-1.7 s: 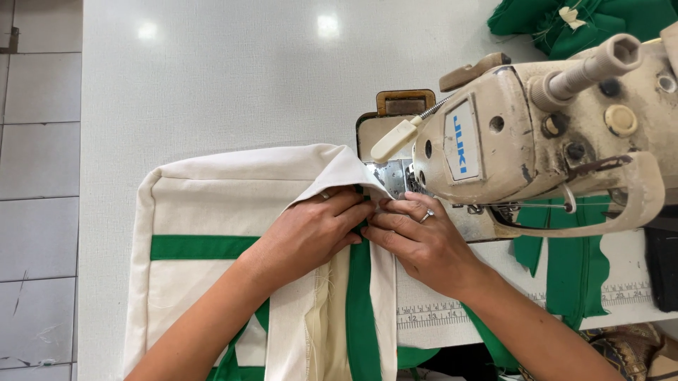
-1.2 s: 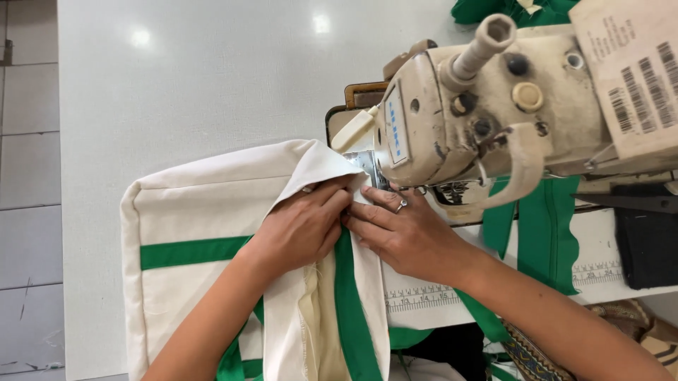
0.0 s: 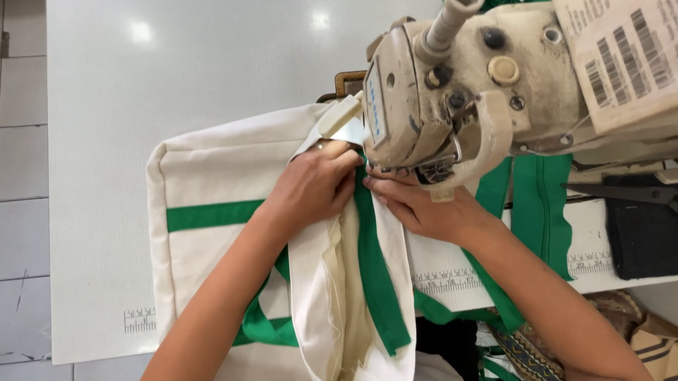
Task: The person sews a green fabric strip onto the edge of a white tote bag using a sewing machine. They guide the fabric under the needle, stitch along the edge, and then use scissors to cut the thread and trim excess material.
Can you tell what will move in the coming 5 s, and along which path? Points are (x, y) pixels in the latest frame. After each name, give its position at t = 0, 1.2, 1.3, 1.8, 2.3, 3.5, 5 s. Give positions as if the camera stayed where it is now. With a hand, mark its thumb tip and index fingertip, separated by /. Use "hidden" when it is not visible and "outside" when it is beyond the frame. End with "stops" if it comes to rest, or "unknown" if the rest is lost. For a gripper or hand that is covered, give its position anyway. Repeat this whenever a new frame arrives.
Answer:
white tote bag with green handles: (278, 241) (274, 243) (275, 243) (272, 238) (274, 239) (286, 246) (290, 276)
left hand: (356, 177)/(350, 173) (352, 202)/(371, 176) (353, 205)/(369, 178) (353, 210)/(371, 177) (350, 211)/(369, 179) (357, 206)/(374, 177) (365, 283)/(370, 273)
right hand: (382, 199)/(367, 189) (388, 218)/(372, 204) (383, 217)/(367, 198) (380, 187)/(390, 154) (378, 197)/(388, 150) (671, 190)/(655, 189) (415, 274)/(400, 265)

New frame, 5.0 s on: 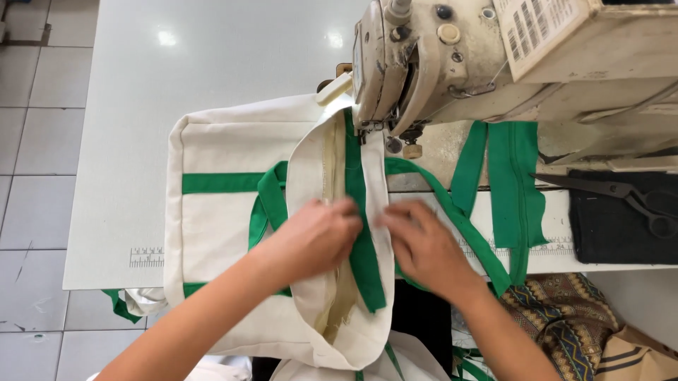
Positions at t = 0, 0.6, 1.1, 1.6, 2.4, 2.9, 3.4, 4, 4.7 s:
left hand: (347, 242)/(353, 236) (358, 168)/(360, 168) (351, 272)/(344, 259) (256, 148)/(246, 135) (362, 252)/(371, 216) (354, 306)/(339, 317) (383, 329)/(361, 321) (362, 325)/(344, 303) (361, 323)/(362, 325)
right hand: (391, 232)/(378, 222) (382, 182)/(386, 194) (392, 242)/(381, 250) (392, 251)/(375, 253) (391, 251)/(383, 260) (395, 263)/(381, 258) (366, 271)/(361, 271) (369, 290)/(356, 265) (375, 294)/(367, 292)

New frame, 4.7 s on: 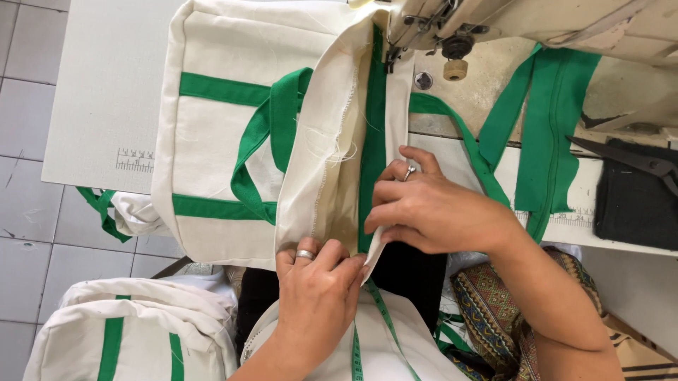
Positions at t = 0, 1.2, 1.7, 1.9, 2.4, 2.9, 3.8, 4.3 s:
white tote bag with green handles: (282, 140) (287, 141) (287, 134) (283, 134) (287, 128) (290, 120) (290, 106) (290, 89)
green fabric strip: (374, 138) (377, 142) (377, 136) (377, 133) (379, 137) (378, 146) (377, 132) (379, 112)
left hand: (361, 262)/(361, 264) (366, 189)/(374, 147) (369, 182)/(375, 153) (367, 182)/(377, 148) (372, 157)/(388, 130) (365, 157)/(386, 129) (359, 139)/(390, 109) (359, 119)/(390, 91)
right hand: (381, 235)/(373, 232) (392, 243)/(391, 250) (384, 240)/(388, 241) (383, 245)/(389, 244) (376, 249)/(381, 236) (379, 191)/(400, 96) (383, 182)/(395, 105) (384, 167)/(402, 81)

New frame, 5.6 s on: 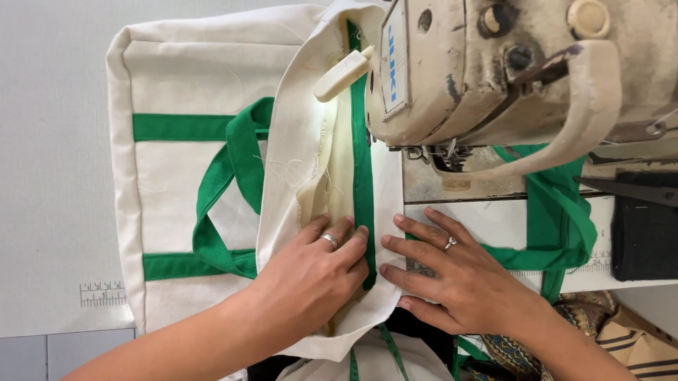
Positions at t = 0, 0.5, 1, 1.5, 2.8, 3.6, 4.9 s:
white tote bag with green handles: (260, 185) (262, 183) (262, 183) (259, 180) (253, 121) (261, 141) (250, 123)
green fabric strip: (361, 159) (363, 154) (363, 155) (364, 155) (360, 97) (364, 121) (359, 103)
left hand: (354, 275)/(362, 258) (360, 273)/(365, 245) (357, 275)/(357, 261) (357, 263)/(379, 227) (350, 198)/(374, 169) (357, 301)/(352, 309) (357, 195)/(355, 200)
right hand: (399, 300)/(384, 274) (401, 304)/(383, 274) (401, 305)/(389, 280) (395, 306)/(392, 283) (397, 237)/(389, 217) (399, 235)/(394, 218) (409, 234)/(389, 225)

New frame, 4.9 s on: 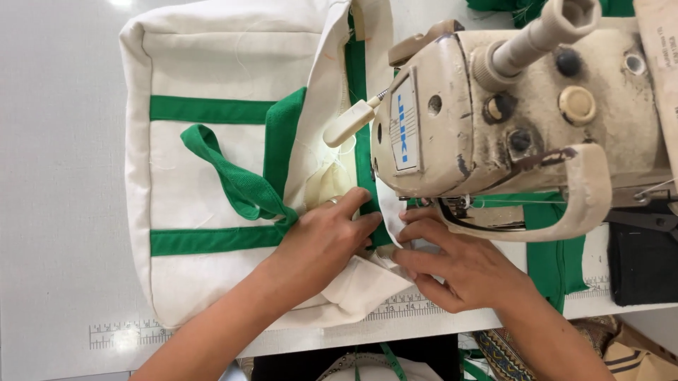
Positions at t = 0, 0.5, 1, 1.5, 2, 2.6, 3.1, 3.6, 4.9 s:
white tote bag with green handles: (260, 164) (259, 163) (261, 164) (261, 164) (261, 165) (264, 166) (263, 166) (258, 147) (256, 114)
green fabric strip: (362, 143) (363, 143) (363, 142) (362, 143) (362, 142) (363, 142) (363, 143) (362, 130) (357, 69)
left hand: (362, 229)/(361, 235) (373, 215)/(376, 226) (367, 224)/(365, 241) (378, 223)/(375, 240) (381, 229)/(378, 238) (375, 278)/(383, 240) (373, 284)/(384, 245) (367, 263)/(378, 228) (363, 217)/(377, 188)
right hand: (414, 267)/(395, 259) (415, 265)/(403, 257) (415, 264)/(396, 256) (413, 266)/(397, 262) (413, 266)/(393, 260) (410, 290)/(394, 272) (405, 289)/(391, 250) (396, 275)/(383, 233) (396, 231)/(392, 191)

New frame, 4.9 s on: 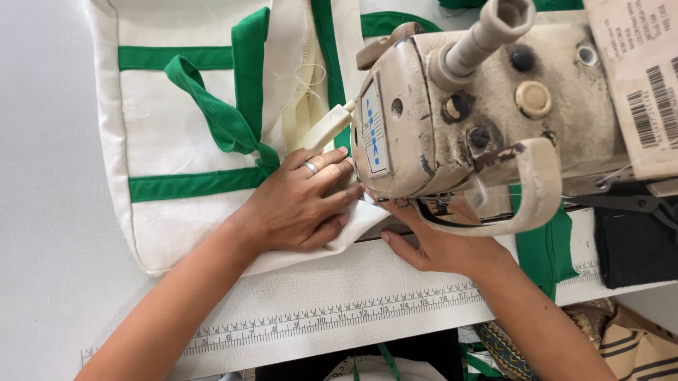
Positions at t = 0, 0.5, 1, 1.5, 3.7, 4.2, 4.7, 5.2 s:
white tote bag with green handles: (235, 125) (239, 124) (231, 121) (228, 182) (227, 185) (217, 187) (227, 220) (229, 225)
green fabric strip: (332, 74) (331, 66) (324, 63) (346, 151) hidden hidden hidden hidden
large black scissors: (650, 204) (650, 204) (650, 204) (650, 204) hidden outside outside outside
left hand: (349, 219)/(361, 189) (351, 225)/(362, 199) (341, 222)/(341, 184) (335, 354)/(333, 351) (342, 242)/(345, 245) (341, 252)/(339, 262) (323, 306)/(337, 271) (379, 299)/(347, 314)
right hand: (384, 231)/(377, 191) (387, 238)/(373, 209) stops

